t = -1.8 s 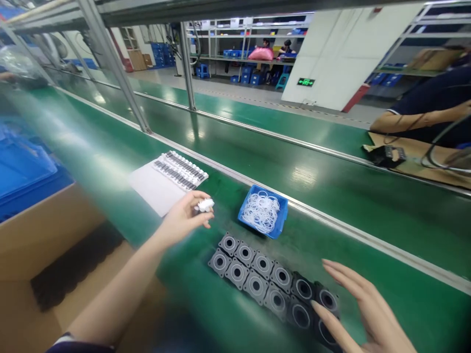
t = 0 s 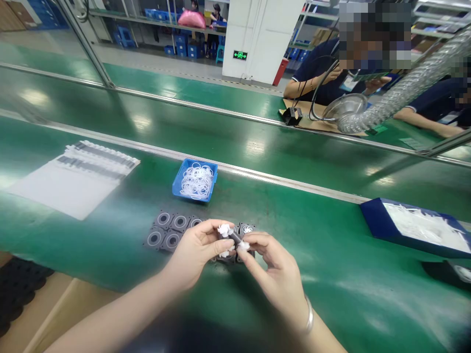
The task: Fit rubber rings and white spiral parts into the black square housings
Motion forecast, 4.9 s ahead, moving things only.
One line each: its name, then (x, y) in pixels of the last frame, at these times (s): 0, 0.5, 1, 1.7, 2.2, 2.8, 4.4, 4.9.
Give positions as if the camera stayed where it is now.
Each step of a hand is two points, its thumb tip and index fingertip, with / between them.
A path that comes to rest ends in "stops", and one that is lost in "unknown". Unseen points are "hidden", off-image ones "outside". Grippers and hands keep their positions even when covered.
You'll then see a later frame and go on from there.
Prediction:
bunch of white spiral parts: (224, 236) (216, 236) (211, 242) (213, 241) (221, 246) hidden hidden hidden
white spiral part: (240, 242) (248, 251) stops
white spiral part: hidden hidden (246, 229) (237, 229) (231, 229) stops
left hand: (234, 240)/(231, 226) (224, 245)/(222, 230) (218, 249)/(219, 242) (214, 251)/(216, 232) (223, 254)/(219, 244) (212, 228)/(224, 219) (125, 174)/(115, 172) unknown
right hand: (245, 252)/(244, 241) (255, 263)/(244, 243) (245, 230)/(242, 222) (221, 262)/(223, 226) (221, 263)/(225, 242) (241, 253)/(231, 244) unknown

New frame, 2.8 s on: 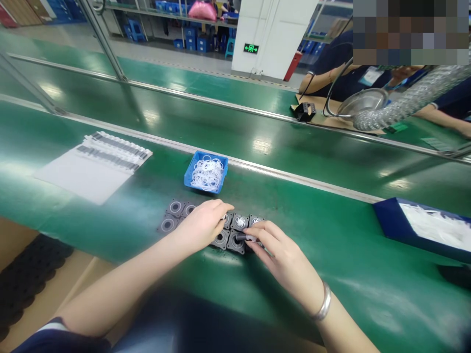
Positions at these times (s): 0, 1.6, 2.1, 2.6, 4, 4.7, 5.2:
bunch of white spiral parts: hidden hidden hidden (148, 179) (194, 223) (183, 212) (192, 225)
white spiral part: (248, 237) hidden (238, 239) stops
left hand: (223, 218)/(236, 210) (139, 164)/(130, 162) unknown

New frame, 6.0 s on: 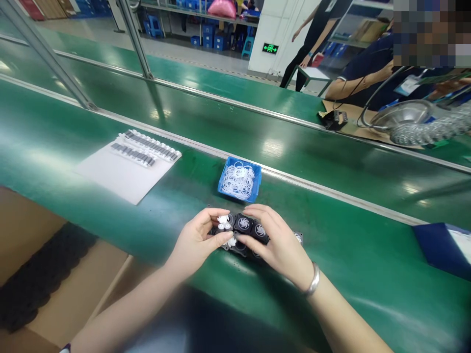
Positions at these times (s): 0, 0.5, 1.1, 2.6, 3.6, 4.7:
bunch of white spiral parts: (225, 227) (210, 216) (221, 235) hidden hidden hidden
white spiral part: hidden (251, 230) hidden (222, 236) stops
white spiral part: hidden hidden (235, 233) (229, 222) stops
white spiral part: hidden hidden hidden hidden (204, 211) (206, 232)
left hand: (231, 235)/(227, 216) (219, 224)/(217, 208) (225, 237)/(224, 229) (158, 162)/(151, 157) (208, 213)/(210, 208) (206, 237)/(217, 222)
right hand: (240, 240)/(241, 218) (254, 235)/(250, 227) (238, 239)/(233, 227) (276, 227)/(272, 215) (228, 229)/(224, 204) (238, 212)/(233, 205)

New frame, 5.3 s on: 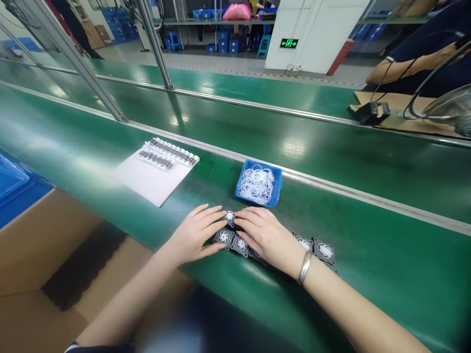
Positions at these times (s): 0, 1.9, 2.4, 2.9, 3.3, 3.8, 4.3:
dark blue box of white pins: hidden outside outside outside (434, 245) (401, 234) (420, 235)
right hand: (240, 233)/(233, 223) outside outside unknown

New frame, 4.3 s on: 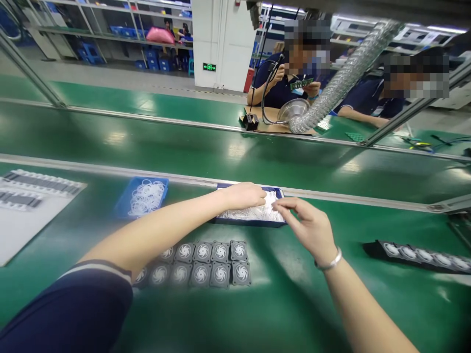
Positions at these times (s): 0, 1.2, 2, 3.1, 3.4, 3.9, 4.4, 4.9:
left hand: (261, 203)/(256, 206) (222, 249)/(232, 243) (239, 205)/(237, 209) (220, 272)/(224, 271) (222, 271)/(225, 273) (223, 267)/(226, 269) (222, 272)/(226, 275) (220, 282)/(235, 280)
right hand: (277, 210)/(273, 207) (253, 239)/(251, 234) (261, 205)/(259, 206) (250, 270)/(245, 267) (251, 271)/(247, 266) (249, 272)/(246, 271) (256, 264)/(255, 260) (257, 212)/(258, 212)

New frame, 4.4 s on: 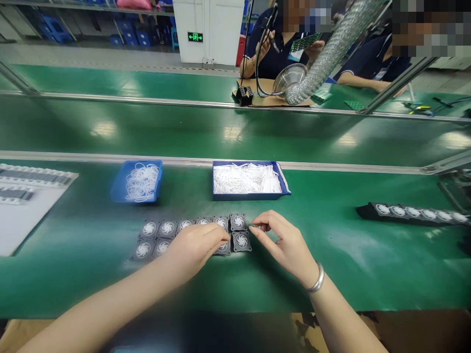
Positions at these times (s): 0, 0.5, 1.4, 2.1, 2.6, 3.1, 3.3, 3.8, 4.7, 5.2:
left hand: (223, 240)/(228, 242) (222, 249)/(236, 246) (244, 185)/(245, 188) (182, 215)/(184, 212) (182, 219)/(184, 219) (181, 221)/(185, 220) (181, 226)/(190, 220) (198, 206)/(203, 204) (252, 170)/(253, 176) (247, 163)/(247, 165)
right hand: (255, 231)/(254, 228) (255, 185)/(256, 185) (309, 161)/(305, 170) (205, 215)/(210, 219) (199, 213)/(204, 217) (193, 222)/(205, 223) (195, 223)/(205, 217) (275, 173)/(267, 171) (271, 177)/(261, 178) (271, 173)/(266, 177)

